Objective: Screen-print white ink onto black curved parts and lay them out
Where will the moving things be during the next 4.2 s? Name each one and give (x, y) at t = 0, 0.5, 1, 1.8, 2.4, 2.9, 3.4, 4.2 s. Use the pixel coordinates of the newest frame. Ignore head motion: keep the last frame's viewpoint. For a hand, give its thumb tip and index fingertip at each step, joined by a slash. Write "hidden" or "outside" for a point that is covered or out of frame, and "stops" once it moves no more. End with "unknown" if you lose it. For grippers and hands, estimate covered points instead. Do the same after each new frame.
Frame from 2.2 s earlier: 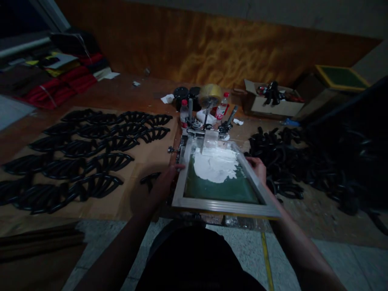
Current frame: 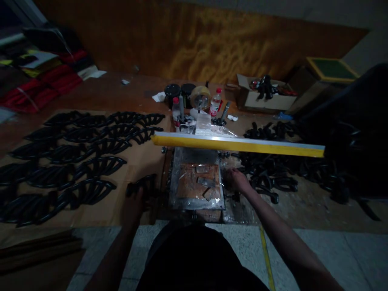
aluminium printing screen with green mesh: (221, 141) (221, 141) (211, 176) (206, 176) (214, 157) (220, 142) (220, 142) (212, 174)
small ink squeegee: (204, 123) (204, 123) (204, 123) (201, 172) (207, 121) stops
black curved part: (229, 175) (206, 174) hidden hidden hidden (189, 184) (128, 195) (125, 197)
right hand: (226, 180)/(222, 177) (214, 172)/(209, 170) unknown

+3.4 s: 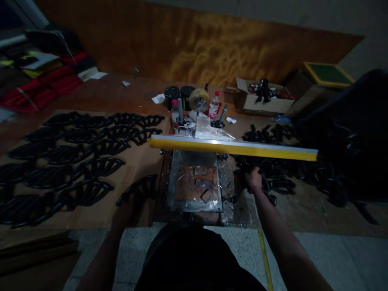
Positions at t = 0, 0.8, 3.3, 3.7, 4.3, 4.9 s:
aluminium printing screen with green mesh: (218, 145) (210, 176) (223, 138) stops
bunch of black curved parts: (142, 188) (142, 188) hidden (137, 191) (135, 192) (134, 168)
black curved part: hidden hidden (242, 171) (200, 177) stops
left hand: (132, 197)/(131, 205) (169, 167)/(176, 166) unknown

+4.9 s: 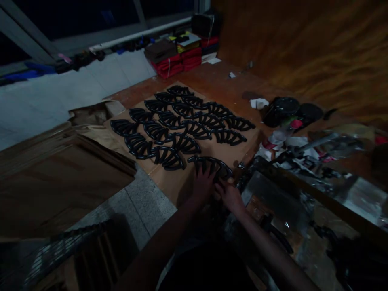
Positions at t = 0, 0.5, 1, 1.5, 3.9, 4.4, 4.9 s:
aluminium printing screen with green mesh: (346, 202) (346, 202) (346, 202) (296, 241) (283, 189) (335, 213) (271, 231)
bunch of black curved parts: (210, 167) (216, 151) (219, 157) stops
black curved part: (276, 232) (267, 223) (258, 216) hidden (209, 184) (211, 190) (215, 198)
black curved part: hidden hidden hidden hidden outside (279, 239) hidden
left hand: (214, 183)/(215, 171) (216, 162)/(217, 157) (239, 168)/(239, 163) (280, 211)/(277, 211) (210, 190)/(205, 187) (293, 181)/(283, 180) (250, 221)/(245, 202)
right hand: (216, 184)/(216, 179) (216, 166)/(216, 162) (252, 227)/(255, 208) (372, 282)/(349, 265) outside (271, 241)/(265, 225) (339, 246)/(352, 234)

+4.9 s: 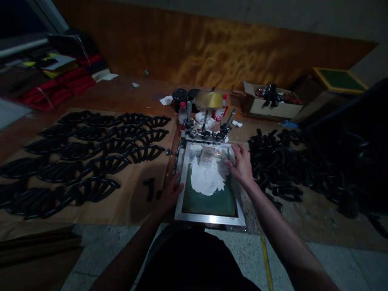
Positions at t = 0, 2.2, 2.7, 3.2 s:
aluminium printing screen with green mesh: (210, 181) (225, 147) (225, 147) (216, 180)
black curved part: hidden (263, 188) (208, 179) hidden
right hand: (228, 160)/(230, 150) (264, 185)/(268, 183) (214, 182)/(210, 178) unknown

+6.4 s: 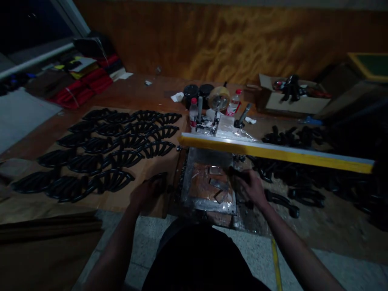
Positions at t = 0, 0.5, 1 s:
aluminium printing screen with green mesh: (246, 145) (238, 163) (218, 179)
small ink squeegee: (226, 126) (226, 126) (217, 156)
black curved part: (239, 174) (221, 190) hidden
left hand: (157, 181)/(155, 185) (185, 144)/(196, 149) (193, 180)/(191, 172)
right hand: (239, 177)/(240, 175) (220, 180)/(220, 174) (219, 160)/(218, 153)

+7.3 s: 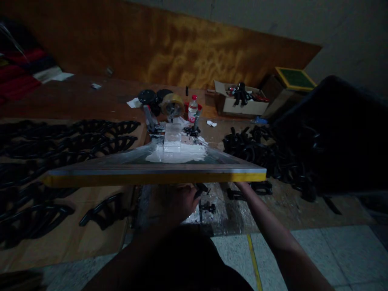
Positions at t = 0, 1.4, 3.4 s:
aluminium printing screen with green mesh: (170, 162) (184, 187) (182, 153)
black curved part: (200, 188) (84, 219) (84, 219)
left hand: (198, 197)/(195, 193) (132, 191)/(143, 187) unknown
right hand: (224, 171)/(220, 163) (203, 168)/(204, 165) (162, 203)/(162, 202)

